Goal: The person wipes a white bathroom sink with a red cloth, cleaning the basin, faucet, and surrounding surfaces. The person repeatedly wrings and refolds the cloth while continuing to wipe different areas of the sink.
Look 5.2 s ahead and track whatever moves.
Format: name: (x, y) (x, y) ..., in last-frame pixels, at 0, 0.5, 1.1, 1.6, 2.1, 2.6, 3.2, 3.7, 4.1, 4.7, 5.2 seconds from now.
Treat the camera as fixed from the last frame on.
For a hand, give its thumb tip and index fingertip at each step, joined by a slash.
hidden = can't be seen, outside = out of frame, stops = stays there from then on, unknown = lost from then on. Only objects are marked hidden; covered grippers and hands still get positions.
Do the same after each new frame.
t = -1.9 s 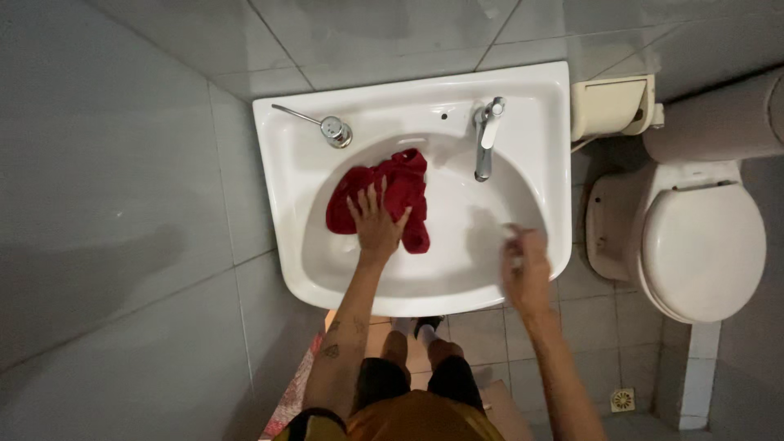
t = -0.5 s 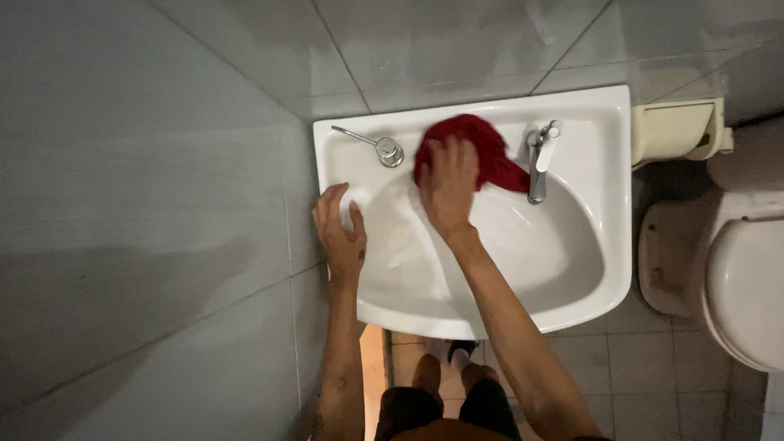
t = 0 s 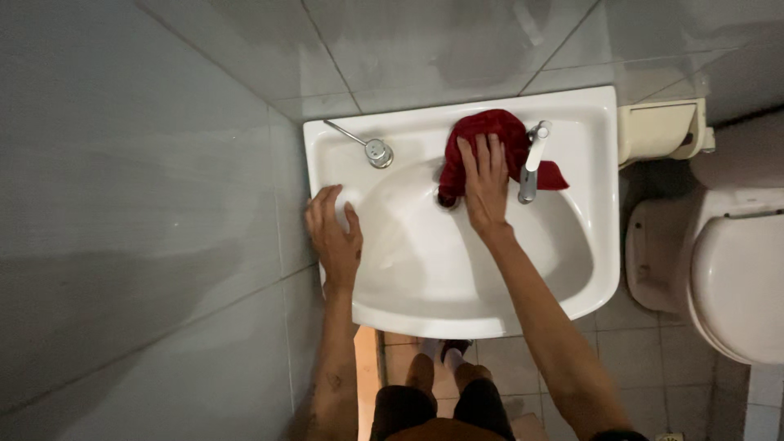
red cloth: (490, 149) (483, 184) (436, 187) (476, 190) (389, 245) (417, 212) (518, 235) (412, 211) (402, 205) (385, 206) (511, 185)
right hand: (481, 180)/(465, 141) (491, 208)/(471, 182) (443, 214)/(411, 200) (466, 215)/(457, 184) (375, 286)/(366, 261) (407, 241)/(398, 212) (496, 252)/(500, 222) (388, 238)/(396, 200) (380, 233)/(380, 200) (364, 247)/(362, 224) (514, 211)/(496, 183)

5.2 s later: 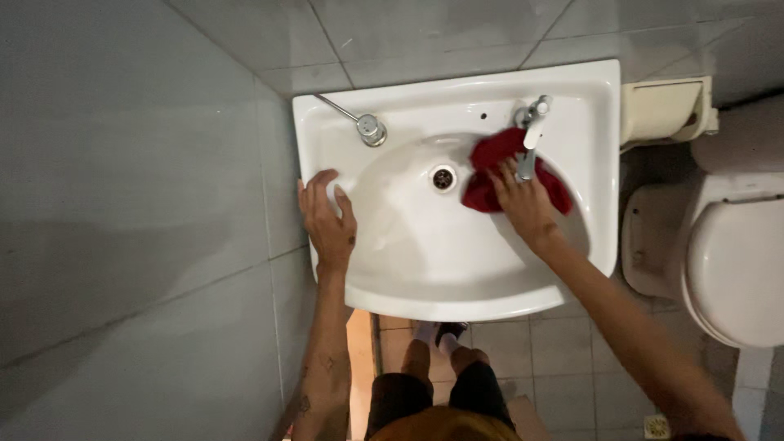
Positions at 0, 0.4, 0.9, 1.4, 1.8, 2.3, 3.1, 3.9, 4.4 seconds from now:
red cloth: (507, 172) (504, 167) (503, 186) (462, 280) (517, 296) (414, 281) (471, 294) (586, 149) (588, 221)
left hand: (336, 187)/(334, 173) (340, 190)/(338, 176) (345, 194)/(341, 178) (364, 200)/(362, 187) (394, 252)/(395, 240) (381, 255)/(388, 240) (395, 258)/(398, 249) (470, 277)/(461, 258) (459, 266)/(449, 247)
right hand: (510, 199)/(492, 170) (506, 187)/(486, 161) (511, 202)/(491, 182) (452, 303)/(439, 282) (505, 325)/(497, 284) (392, 321)/(390, 286) (450, 324)/(454, 294) (564, 172)/(591, 129) (571, 256)/(573, 237)

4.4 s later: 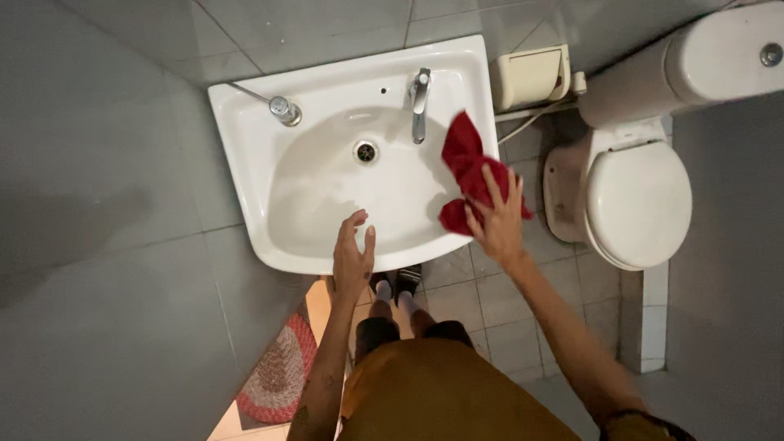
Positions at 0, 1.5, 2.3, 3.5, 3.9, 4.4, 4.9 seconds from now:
red cloth: (478, 178) (428, 315) (555, 283) (443, 265) (424, 241) (442, 235) (434, 272)
left hand: (370, 229)/(363, 214) (393, 319)/(377, 291) (423, 277)/(474, 266) (299, 259)/(288, 250) (273, 235)/(276, 218) (308, 251)/(297, 240) (421, 251)/(421, 242)
right hand: (468, 210)/(468, 193) (476, 311)/(476, 277) (640, 280)/(611, 250) (626, 209)/(666, 171) (590, 187)/(582, 173) (584, 197)/(589, 198) (462, 279)/(457, 262)

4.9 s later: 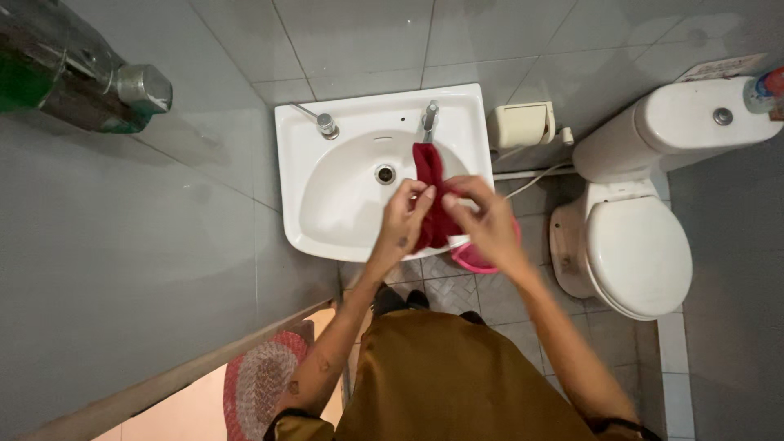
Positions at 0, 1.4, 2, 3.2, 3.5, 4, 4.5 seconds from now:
red cloth: (434, 203) (424, 234) (435, 224) (403, 247) (454, 229) (322, 233) (410, 246)
left hand: (425, 189)/(425, 190) (396, 237)/(394, 221) (461, 242)/(441, 203) (432, 263)/(423, 227) (474, 240)/(477, 208) (357, 232)/(332, 245) (449, 251)/(437, 234)
right hand: (454, 198)/(451, 190) (479, 236)/(490, 230) (479, 193)/(486, 175) (508, 175)/(492, 173) (510, 176)/(491, 176) (496, 185)/(498, 176) (433, 214)/(429, 206)

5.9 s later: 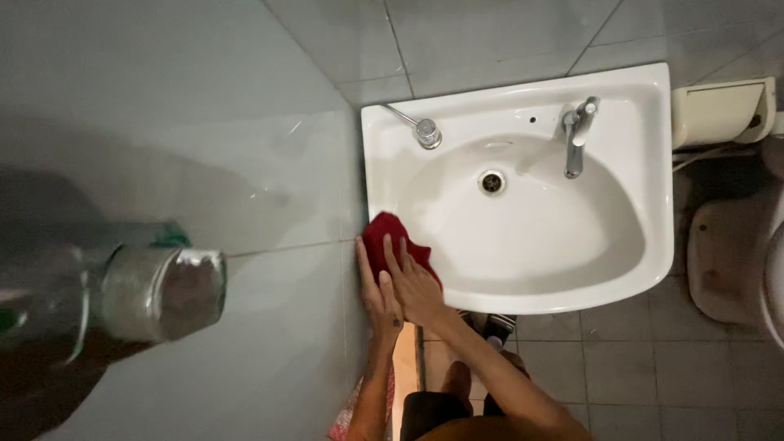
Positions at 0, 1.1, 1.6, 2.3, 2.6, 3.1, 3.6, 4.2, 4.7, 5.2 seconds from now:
red cloth: (397, 251) (400, 202) (433, 176) (394, 186) (392, 165) (389, 175) (389, 150) (431, 172) (500, 129) (480, 136)
left hand: (381, 270)/(358, 240) (397, 249)/(373, 222) (402, 250)/(374, 223) (400, 254)/(364, 230) (403, 250)/(366, 225) (401, 252)/(367, 225) (407, 247)/(375, 220) (404, 239)/(390, 217) (413, 153)/(413, 133) (424, 152)/(428, 145)
right hand: (388, 277)/(395, 235) (401, 190)/(430, 176) (436, 167)/(467, 157) (370, 197)/(385, 158) (367, 169)/(381, 130) (365, 190)/(374, 145) (366, 148)/(378, 110) (435, 192)/(420, 160) (480, 150)/(489, 113) (470, 151)/(463, 117)

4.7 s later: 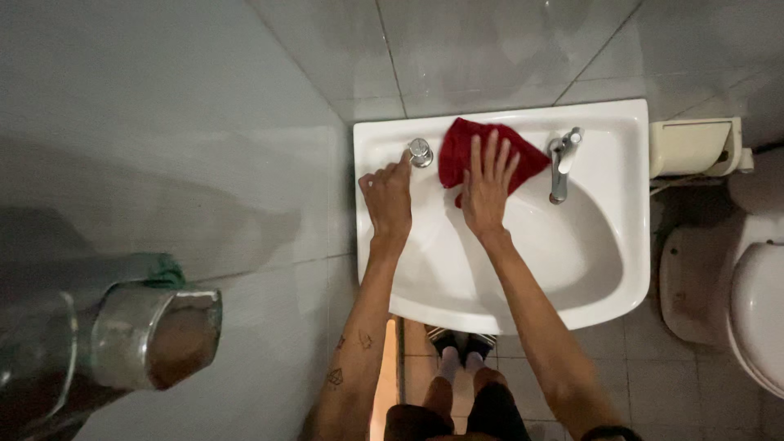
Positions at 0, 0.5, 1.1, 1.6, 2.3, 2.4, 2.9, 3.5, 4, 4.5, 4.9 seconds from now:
red cloth: (488, 154) (468, 160) (430, 213) (442, 213) (432, 218) (433, 224) (429, 211) (430, 224) (434, 192) (428, 214) (446, 198)
left hand: (403, 174)/(404, 154) (414, 174)/(419, 167) (419, 194)/(417, 185) (422, 142)/(419, 137) stops
right hand: (468, 173)/(478, 139) (459, 174)/(453, 141) (427, 175)/(423, 177) (429, 175)/(423, 174) (425, 178)/(422, 182) (427, 195)/(428, 193) (422, 164)/(418, 171) (432, 180)/(424, 182) (431, 194)/(432, 178) (434, 166)/(424, 169) (430, 193)/(435, 180)

